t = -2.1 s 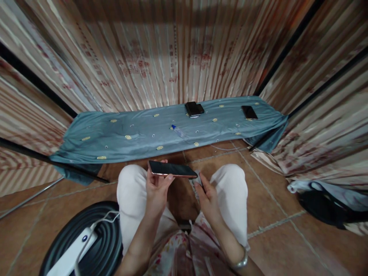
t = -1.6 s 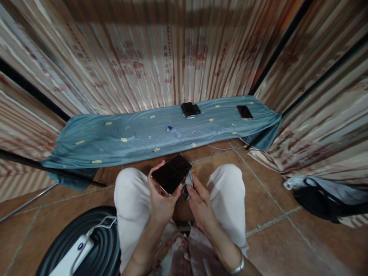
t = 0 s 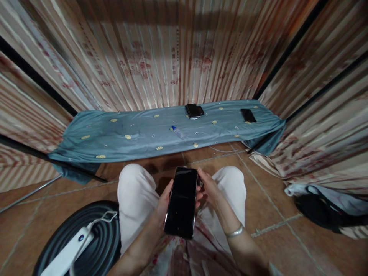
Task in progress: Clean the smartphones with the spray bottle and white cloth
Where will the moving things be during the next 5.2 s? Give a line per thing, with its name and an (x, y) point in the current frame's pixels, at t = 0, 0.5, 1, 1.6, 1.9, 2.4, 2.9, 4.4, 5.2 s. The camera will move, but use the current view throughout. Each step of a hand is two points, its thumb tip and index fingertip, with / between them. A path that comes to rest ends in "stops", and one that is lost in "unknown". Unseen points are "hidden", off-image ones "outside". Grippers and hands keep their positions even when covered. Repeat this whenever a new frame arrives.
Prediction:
flip phone with checkered rose-gold case: (182, 202) (183, 206) (185, 206) (184, 206) (184, 202) (183, 203) (180, 205) (176, 209) (179, 198)
small grey-white cleaning cloth: (200, 182) (201, 186) (203, 185) (202, 184) (203, 181) (203, 185) (189, 180) hidden (188, 179)
left hand: (175, 178)/(194, 183) (174, 191)/(193, 193) (175, 191)/(197, 198) (173, 189)/(197, 196) (174, 188)/(196, 195) (171, 188)/(195, 194) (170, 182)/(191, 184) (169, 177)/(185, 176) (177, 186)/(181, 175)
right hand: (195, 168)/(195, 181) (196, 171)/(194, 179) (198, 170)/(195, 178) (199, 167)/(197, 177) (198, 167)/(193, 175) (198, 172)/(188, 171) (198, 185)/(187, 181) (183, 200)/(168, 184) (192, 181)/(186, 172)

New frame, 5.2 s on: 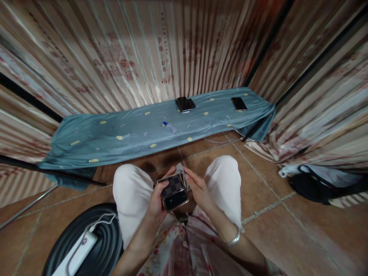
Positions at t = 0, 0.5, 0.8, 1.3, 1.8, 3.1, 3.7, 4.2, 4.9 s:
flip phone with checkered rose-gold case: (173, 192) (168, 178) (172, 176) (177, 178) (169, 168) (170, 173) (171, 166) (170, 172) (163, 167)
small grey-white cleaning cloth: (182, 172) (181, 196) (188, 190) (194, 179) hidden (181, 164) (174, 162) (168, 161) (167, 173)
left hand: (170, 180)/(174, 169) (163, 168)/(165, 158) (169, 174)/(165, 160) (177, 193)/(168, 167) (172, 175)/(165, 167) (164, 178)/(173, 171) (172, 175)/(168, 167) (174, 176)/(170, 171) (161, 174)/(169, 173)
right hand: (185, 174)/(179, 167) (180, 184)/(176, 180) (184, 176)/(182, 175) (182, 166)/(179, 167) unknown

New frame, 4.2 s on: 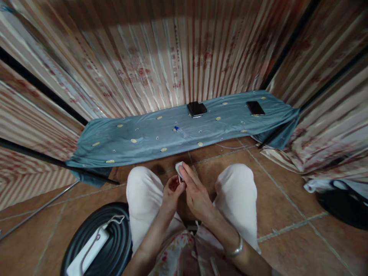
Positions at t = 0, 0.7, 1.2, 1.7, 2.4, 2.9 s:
flip phone with checkered rose-gold case: (179, 178) (173, 172) (171, 172) (187, 177) (184, 182) (182, 182)
small grey-white cleaning cloth: (179, 167) (177, 180) (185, 177) (203, 171) (202, 195) (198, 188)
left hand: (184, 182)/(180, 177) (171, 180)/(179, 179) (165, 171)/(175, 174) (192, 193)/(183, 173) (177, 185)/(179, 169) (176, 176)/(180, 175)
right hand: (187, 185)/(181, 167) (186, 198)/(175, 184) (196, 193)/(186, 180) (209, 169)/(204, 163) (202, 181)/(196, 178) (195, 179)/(189, 176)

